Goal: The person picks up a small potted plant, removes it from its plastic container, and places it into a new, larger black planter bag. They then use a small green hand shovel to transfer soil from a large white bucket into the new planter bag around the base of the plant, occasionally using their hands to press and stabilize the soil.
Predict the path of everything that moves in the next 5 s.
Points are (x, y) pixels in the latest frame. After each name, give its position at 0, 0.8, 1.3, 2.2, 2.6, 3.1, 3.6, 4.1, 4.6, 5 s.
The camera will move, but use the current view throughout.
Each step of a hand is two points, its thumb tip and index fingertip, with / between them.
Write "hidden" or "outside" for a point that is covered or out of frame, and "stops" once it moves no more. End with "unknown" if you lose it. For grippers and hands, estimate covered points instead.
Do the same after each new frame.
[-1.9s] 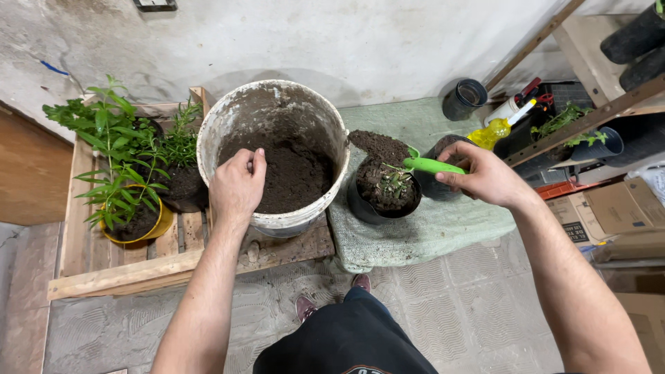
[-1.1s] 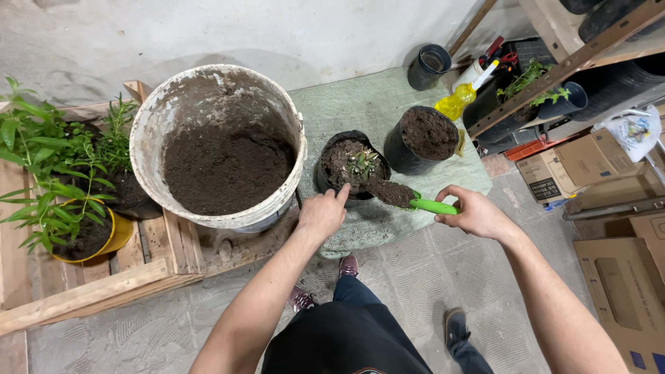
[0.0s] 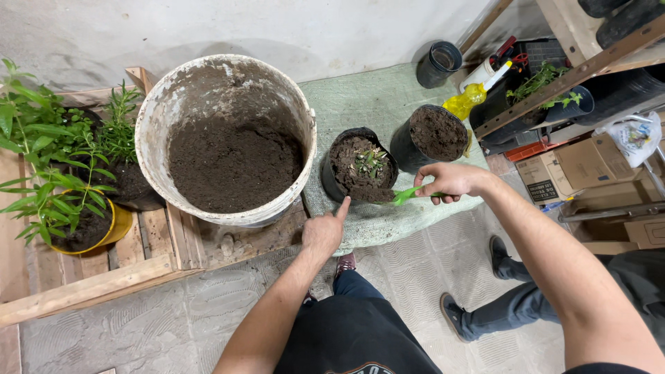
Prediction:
green hand shovel: (398, 196) (395, 190) (389, 190) (396, 188) (388, 187) (401, 183) (409, 175) (414, 187) (398, 192) (414, 170)
right hand: (413, 194)/(419, 189) (406, 183)/(413, 182) (400, 179)/(406, 180) (409, 175)/(418, 179) (397, 174)/(404, 173) (409, 171)/(414, 168) (421, 166)/(425, 155) (430, 184)/(436, 176) (414, 186)/(416, 179) (427, 168)/(429, 159)

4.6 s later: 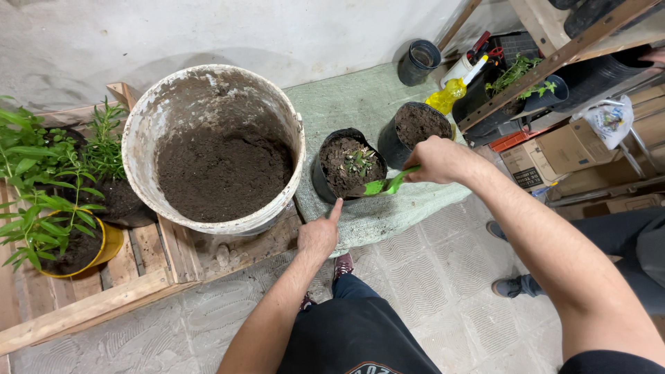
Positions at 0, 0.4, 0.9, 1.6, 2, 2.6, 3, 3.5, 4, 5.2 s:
green hand shovel: (389, 185) (402, 163) (386, 106) (281, 147) (234, 165) (248, 165) (278, 155) (281, 156) (282, 154) (290, 147)
left hand: (335, 230)/(342, 202) (335, 232)/(340, 203) (345, 206)/(343, 192) (189, 156)/(193, 173) (186, 154)/(192, 178) (184, 157)/(190, 182) (195, 156)/(196, 184) stops
right hand: (404, 178)/(405, 172) (415, 161)/(416, 151) (427, 118)/(424, 96) (250, 133)/(250, 131) (240, 173)/(242, 163) (270, 163)/(269, 154) (314, 159)/(308, 145) (328, 164)/(314, 147) (313, 159)/(315, 149) (331, 150)/(325, 139)

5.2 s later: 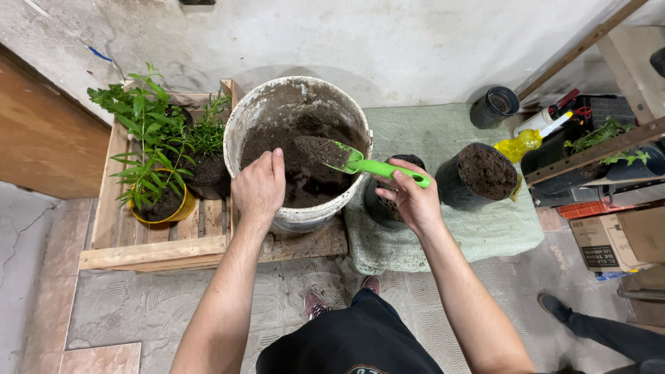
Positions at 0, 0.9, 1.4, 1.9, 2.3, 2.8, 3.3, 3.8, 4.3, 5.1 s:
green hand shovel: (357, 163) (459, 180) (443, 180) (437, 184) (436, 181) (446, 161) (436, 146) (430, 143) (410, 174) (443, 157)
left hand: (279, 151)/(271, 176) (319, 169)/(311, 168) (390, 206)/(371, 199) (381, 208)/(372, 203) (377, 207)/(371, 199) (383, 206)/(374, 189) (381, 206)/(371, 188) stops
right hand: (394, 174)/(391, 162) (502, 186)/(498, 176) (471, 181)/(468, 172) (456, 184)/(452, 174) (449, 182)/(447, 172) (474, 154)/(470, 143) (464, 143)/(455, 129) (452, 148)/(442, 137) (435, 171)/(423, 182) (457, 174)/(446, 170)

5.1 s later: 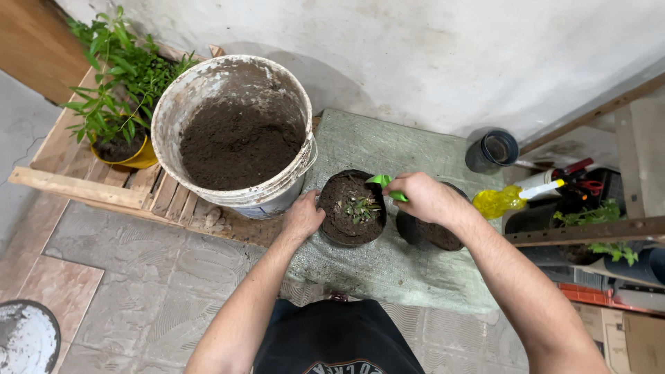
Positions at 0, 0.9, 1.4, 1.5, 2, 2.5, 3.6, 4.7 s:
green hand shovel: (384, 183) (382, 181) (240, 129) (253, 137) (239, 144) (281, 152) (301, 144) (392, 155)
left hand: (322, 211)/(320, 195) (329, 211)/(338, 191) (202, 127)/(201, 117) (203, 129)/(203, 122) (200, 124)/(198, 113) (189, 114)/(183, 100) (193, 112)/(191, 104) (280, 139)/(263, 132)
right hand: (392, 204)/(384, 197) (383, 205)/(385, 190) (245, 149)/(241, 138) (253, 146)/(249, 141) (233, 148)/(236, 141) (315, 146)/(318, 145) (351, 157)/(350, 154) (426, 146)/(425, 137)

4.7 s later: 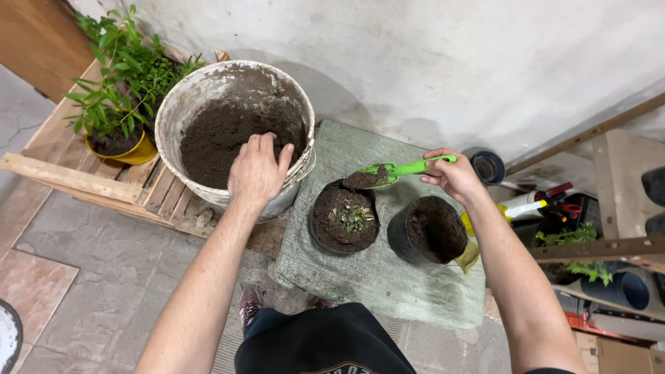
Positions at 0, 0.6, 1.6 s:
green hand shovel: (394, 171) (377, 171) (406, 205)
right hand: (426, 164)/(426, 156) (397, 181)/(390, 170) (416, 229)/(424, 216)

